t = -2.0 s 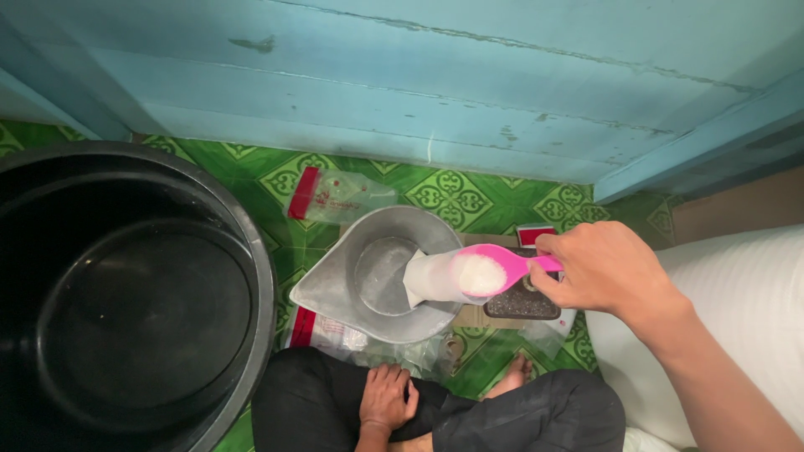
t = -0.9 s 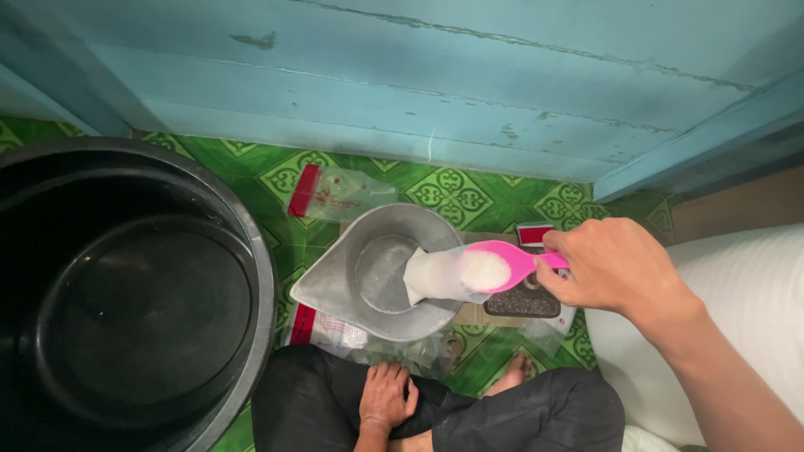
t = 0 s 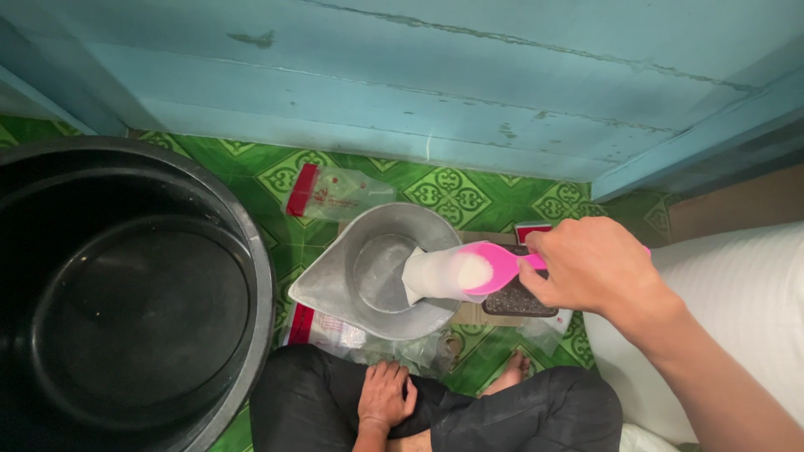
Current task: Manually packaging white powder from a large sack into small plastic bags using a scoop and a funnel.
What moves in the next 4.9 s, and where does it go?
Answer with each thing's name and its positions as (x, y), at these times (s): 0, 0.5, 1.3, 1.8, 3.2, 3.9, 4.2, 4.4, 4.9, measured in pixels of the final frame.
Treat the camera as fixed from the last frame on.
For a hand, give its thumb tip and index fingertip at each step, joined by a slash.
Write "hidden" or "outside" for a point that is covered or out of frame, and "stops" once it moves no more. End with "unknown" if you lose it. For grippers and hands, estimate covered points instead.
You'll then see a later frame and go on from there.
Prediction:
pink plastic scoop: (510, 265) (495, 270) (589, 304) (658, 432) outside outside outside outside outside
left hand: (410, 382)/(406, 371) (410, 381)/(405, 374) (407, 383)/(404, 372) (405, 386)/(402, 384) (399, 386)/(395, 388) stops
right hand: (529, 265)/(557, 257) (515, 270)/(543, 275) (627, 319)/(641, 315) outside outside outside outside outside outside

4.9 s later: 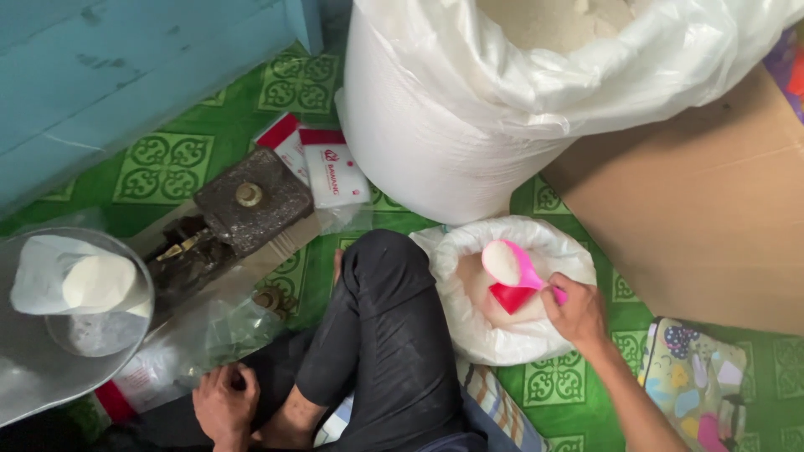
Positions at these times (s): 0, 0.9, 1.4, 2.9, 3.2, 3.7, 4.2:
pink plastic scoop: (523, 272) (312, 219) (130, 219) (22, 254) (21, 253) outside (2, 273)
right hand: (547, 291)/(549, 291) (343, 213)/(352, 213) (151, 197)/(170, 193) (22, 237)/(61, 216) (18, 239)/(58, 217) outside/(33, 240) (11, 265)/(47, 251)

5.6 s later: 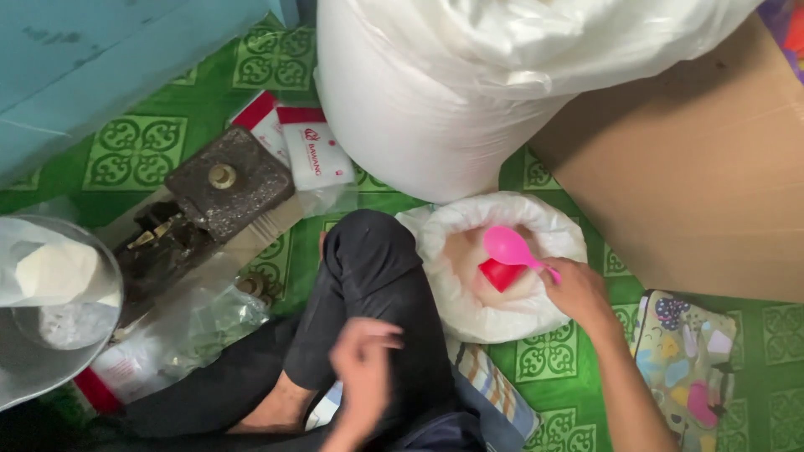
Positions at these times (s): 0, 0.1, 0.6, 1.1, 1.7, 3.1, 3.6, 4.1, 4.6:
pink plastic scoop: (521, 254) (518, 255) (530, 232) (510, 239) (532, 237) (522, 269) stops
red plastic cup: (500, 272) (500, 272) (500, 272) (500, 272) (500, 272) (479, 259) (484, 237) (492, 235) (498, 241)
left hand: (380, 336)/(391, 334) (458, 344)/(470, 329) (478, 311)/(478, 317) (478, 317)/(480, 311) (485, 278)/(456, 295) (477, 291)/(459, 298) (472, 292)/(452, 298) (467, 311)/(471, 306) (474, 302)/(468, 297)
right hand: (546, 275)/(544, 264) (537, 275)/(534, 264) (547, 267)/(545, 251) (527, 270)/(521, 257) (542, 271)/(541, 261) (479, 285)/(488, 251) (482, 244)/(506, 229) (500, 234)/(506, 218) (503, 223)/(504, 223)

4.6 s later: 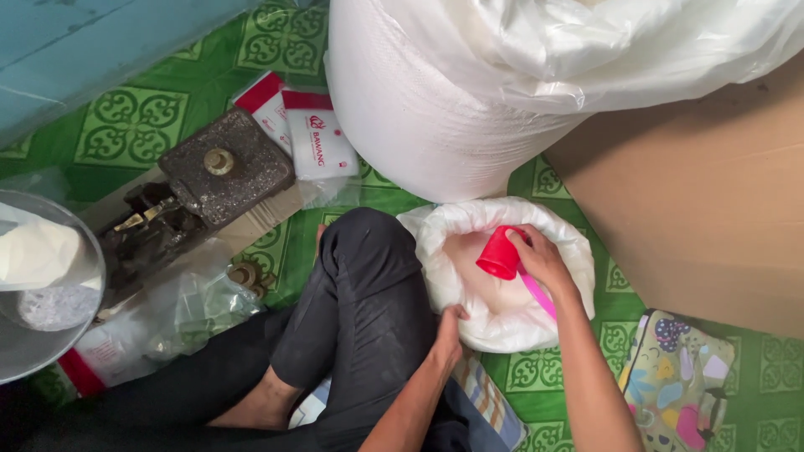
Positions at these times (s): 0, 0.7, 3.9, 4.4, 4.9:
red plastic cup: (502, 254) (490, 249) (615, 48) outside outside
right hand: (508, 233)/(508, 232) (517, 222)/(498, 224) outside outside outside

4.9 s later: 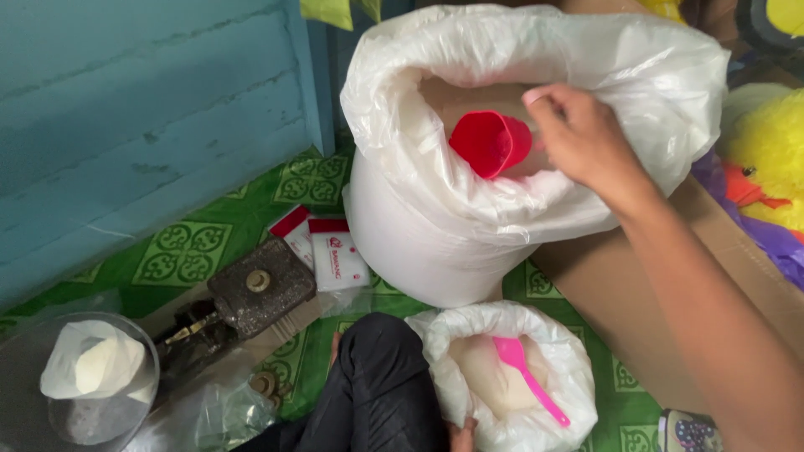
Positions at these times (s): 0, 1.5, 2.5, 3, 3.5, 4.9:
right hand: (533, 100)/(527, 106) (504, 426)/(502, 419) (512, 424)/(485, 434) (491, 333)/(486, 308) (494, 304)/(485, 300) (450, 297)/(454, 310)

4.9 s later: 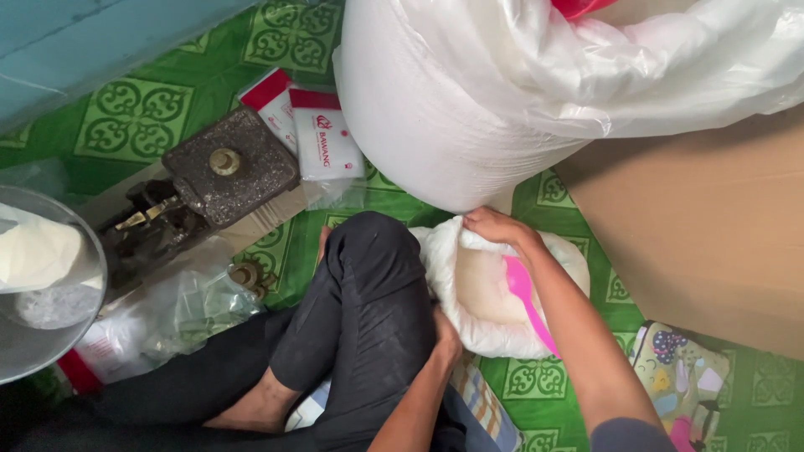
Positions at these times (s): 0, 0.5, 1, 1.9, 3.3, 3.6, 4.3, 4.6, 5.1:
pink plastic scoop: (528, 303) (528, 303) (522, 291) (488, 290) (504, 297) (506, 298) (542, 302) (468, 287) (127, 268)
left hand: (436, 303)/(443, 294) (437, 322)/(435, 315) (423, 331)/(429, 307) (429, 308)/(429, 303) (426, 329)/(424, 312) (426, 309)/(428, 301) (424, 396)/(450, 415) (246, 385)/(253, 383) (188, 375)/(183, 369)
right hand: (464, 220)/(466, 234) (503, 250)/(511, 245) (537, 336)/(537, 323) (500, 318)/(495, 312) (520, 326)/(519, 334) (522, 326)/(522, 332) (573, 327)/(572, 330) (513, 301)/(518, 304) (207, 243)/(235, 246)

